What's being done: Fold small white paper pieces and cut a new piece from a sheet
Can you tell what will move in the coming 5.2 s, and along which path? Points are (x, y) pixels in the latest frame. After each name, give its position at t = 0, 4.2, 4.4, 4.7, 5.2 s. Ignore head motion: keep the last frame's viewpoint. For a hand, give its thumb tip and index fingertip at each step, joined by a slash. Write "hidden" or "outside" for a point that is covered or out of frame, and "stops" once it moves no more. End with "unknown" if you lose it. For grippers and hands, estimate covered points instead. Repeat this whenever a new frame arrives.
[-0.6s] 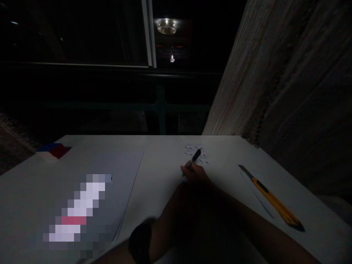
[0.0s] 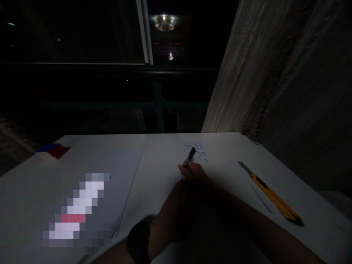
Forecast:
black pen: (189, 159) (193, 163) (214, 163) (245, 176) (247, 182)
left hand: (197, 208)/(204, 193) (194, 208)/(196, 191) (195, 215)/(199, 206) (187, 202)/(185, 203) (180, 180)/(174, 188)
right hand: (180, 167)/(184, 172) (194, 160)/(190, 153) (217, 155)/(212, 152) (245, 180)/(246, 173) (252, 188)/(251, 184)

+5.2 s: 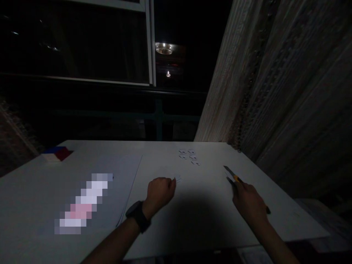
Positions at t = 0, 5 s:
small folded white paper piece: (178, 178) (183, 165)
left hand: (176, 180)/(170, 189) (96, 214)/(73, 209)
right hand: (236, 189)/(235, 185) (132, 161)/(138, 159)

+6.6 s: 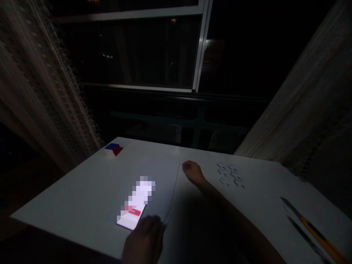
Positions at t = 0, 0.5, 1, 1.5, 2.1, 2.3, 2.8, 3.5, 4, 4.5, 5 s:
white paper sheet: (156, 197) (154, 195) (156, 193) (157, 195) (177, 184) (195, 182) (226, 201) (233, 215) (232, 195) (220, 202) (235, 230)
left hand: (163, 228)/(163, 224) (154, 228)/(155, 223) (144, 219)/(130, 202) (141, 212)/(127, 199) (141, 210)/(129, 204) (150, 207)/(135, 195) (204, 179)/(202, 182) (212, 194)/(208, 185) (194, 170)/(200, 174) (197, 176)/(191, 180) (217, 198)/(210, 180)
right hand: (184, 167)/(182, 167) (163, 187)/(166, 201) (162, 186)/(166, 193) (163, 187)/(166, 194) (194, 176)/(200, 185) (211, 180)/(211, 184) (250, 197)/(239, 188) (252, 212)/(238, 190) (244, 192)/(242, 184) (254, 224)/(235, 193) (228, 187)/(226, 175)

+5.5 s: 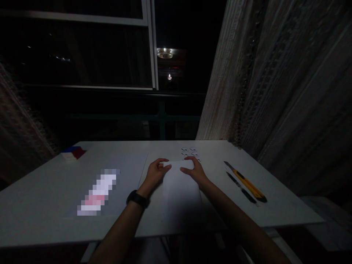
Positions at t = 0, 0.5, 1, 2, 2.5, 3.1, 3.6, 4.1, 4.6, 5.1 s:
right hand: (181, 169)/(186, 160) (183, 167)/(184, 161) (185, 166)/(186, 162) (186, 162)/(188, 155) (184, 171)/(185, 160) stops

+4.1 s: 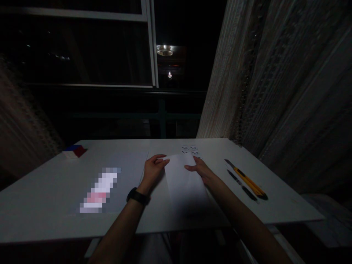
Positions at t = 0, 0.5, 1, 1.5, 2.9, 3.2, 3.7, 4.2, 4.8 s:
right hand: (186, 168)/(184, 159) (186, 169)/(185, 159) (186, 169)/(184, 159) (187, 168)/(185, 158) (185, 168)/(186, 158) (184, 168)/(189, 150) (185, 165)/(189, 156) stops

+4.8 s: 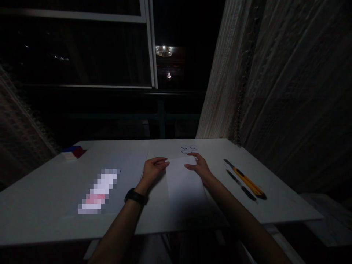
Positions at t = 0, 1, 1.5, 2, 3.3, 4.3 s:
right hand: (185, 166)/(189, 155) (186, 164)/(188, 159) (186, 163)/(187, 161) (188, 158)/(189, 163) (192, 155)/(191, 159) (190, 157)/(192, 164)

